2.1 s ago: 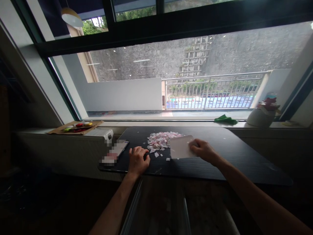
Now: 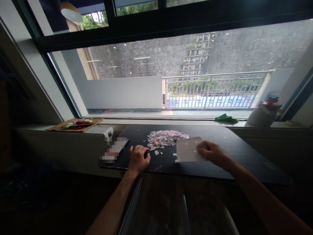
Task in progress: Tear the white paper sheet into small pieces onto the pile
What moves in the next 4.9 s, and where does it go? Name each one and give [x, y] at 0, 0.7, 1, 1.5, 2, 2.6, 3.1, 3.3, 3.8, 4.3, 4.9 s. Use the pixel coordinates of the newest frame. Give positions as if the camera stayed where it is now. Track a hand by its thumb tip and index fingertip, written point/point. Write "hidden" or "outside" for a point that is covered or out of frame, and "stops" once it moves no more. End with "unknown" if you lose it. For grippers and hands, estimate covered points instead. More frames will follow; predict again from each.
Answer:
white plastic scraper card: [188, 149] [196, 146] [208, 150] [206, 157] [213, 161] [214, 164] [208, 164] [214, 173] [173, 144] [166, 143] [178, 144]
left hand: [148, 153]/[150, 151] [152, 157]/[154, 154] [163, 175]/[165, 156] [152, 175]/[156, 156] [152, 186]/[155, 166] [150, 191]/[155, 166] [141, 191]/[144, 171] [138, 203]/[142, 185] [130, 200]/[138, 188] [140, 199]/[147, 188] [146, 201]/[149, 186]
right hand: [198, 148]/[197, 150] [207, 147]/[205, 147] [219, 152]/[217, 151] [217, 160]/[217, 160] [226, 164]/[224, 163] [227, 167]/[225, 166] [220, 167]/[219, 167] [226, 170]/[223, 170] [179, 147]/[181, 148] [173, 145]/[174, 146] [185, 147]/[186, 148]

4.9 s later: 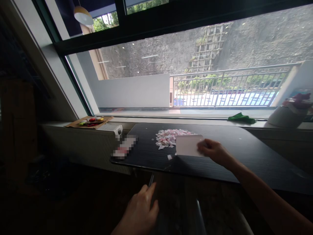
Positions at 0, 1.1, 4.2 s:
white plastic scraper card: [188, 145] [221, 158] [196, 146]
right hand: [196, 148]/[197, 149] [234, 161]/[233, 161] [208, 147]/[207, 150]

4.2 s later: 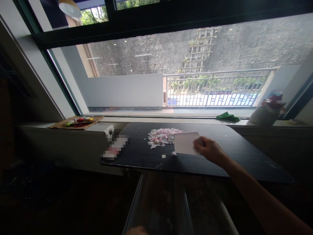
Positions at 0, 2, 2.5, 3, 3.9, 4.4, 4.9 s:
white plastic scraper card: [186, 144] [219, 162] [190, 147] [190, 153] [181, 148] [177, 152] [178, 150]
right hand: [197, 144]/[196, 146] [232, 165]/[230, 164] [198, 149]/[198, 150] [198, 156]/[198, 157] [189, 150]/[189, 150] [185, 153]/[184, 153] [187, 150]/[190, 153]

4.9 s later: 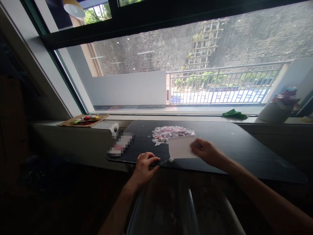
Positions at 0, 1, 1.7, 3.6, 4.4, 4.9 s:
white plastic scraper card: [182, 148] [213, 157] [208, 155] [204, 150] [206, 153] [196, 144]
clear plastic bin: [161, 205] [161, 205] [161, 205] [156, 192] [157, 192] [138, 191]
clear plastic bin: [213, 206] [213, 206] [213, 206] [208, 200] [209, 197] [193, 192]
left hand: [157, 166]/[160, 161] [156, 165]/[158, 160] [155, 165]/[158, 160] [185, 218]/[180, 222] [189, 217]/[189, 225] [174, 219]/[170, 219]
right hand: [191, 148]/[194, 151] [225, 160]/[224, 161] [218, 155]/[216, 155] [237, 197]/[227, 191] [209, 149]/[208, 146] [203, 144]/[201, 144]

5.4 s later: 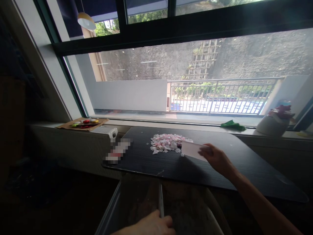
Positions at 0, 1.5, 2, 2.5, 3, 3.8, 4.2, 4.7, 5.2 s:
white plastic scraper card: [193, 151] [199, 168] [201, 158] [198, 152] [195, 153] [186, 158] [183, 161] [182, 166] [182, 169]
clear plastic bin: hidden [133, 203] [135, 206] [141, 207] [141, 207] [149, 211] [149, 211] stops
clear plastic bin: hidden [193, 216] [195, 215] [199, 216] [200, 217] [205, 216] stops
right hand: [198, 151]/[198, 149] [203, 166]/[203, 164] [208, 157]/[209, 155] [202, 150]/[203, 147] [202, 154]/[202, 151] [194, 154]/[195, 151] [190, 159]/[191, 157] [189, 163]/[190, 162] [188, 166]/[189, 165]

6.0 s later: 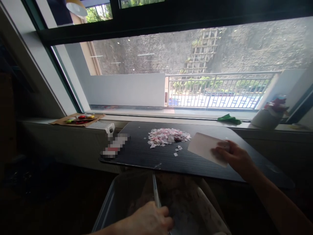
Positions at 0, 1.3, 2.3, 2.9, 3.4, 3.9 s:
white plastic scraper card: hidden [186, 155] [191, 152] [192, 153] [193, 150] [195, 149]
clear plastic bin: [130, 199] [139, 191] [142, 194] [147, 195] [147, 187] hidden
clear plastic bin: [188, 205] [195, 203] [199, 206] [202, 202] [200, 194] hidden
left hand: outside [171, 226]/[166, 225] [177, 226]/[174, 225] [177, 219]/[176, 220] [183, 214]/[177, 214] unknown

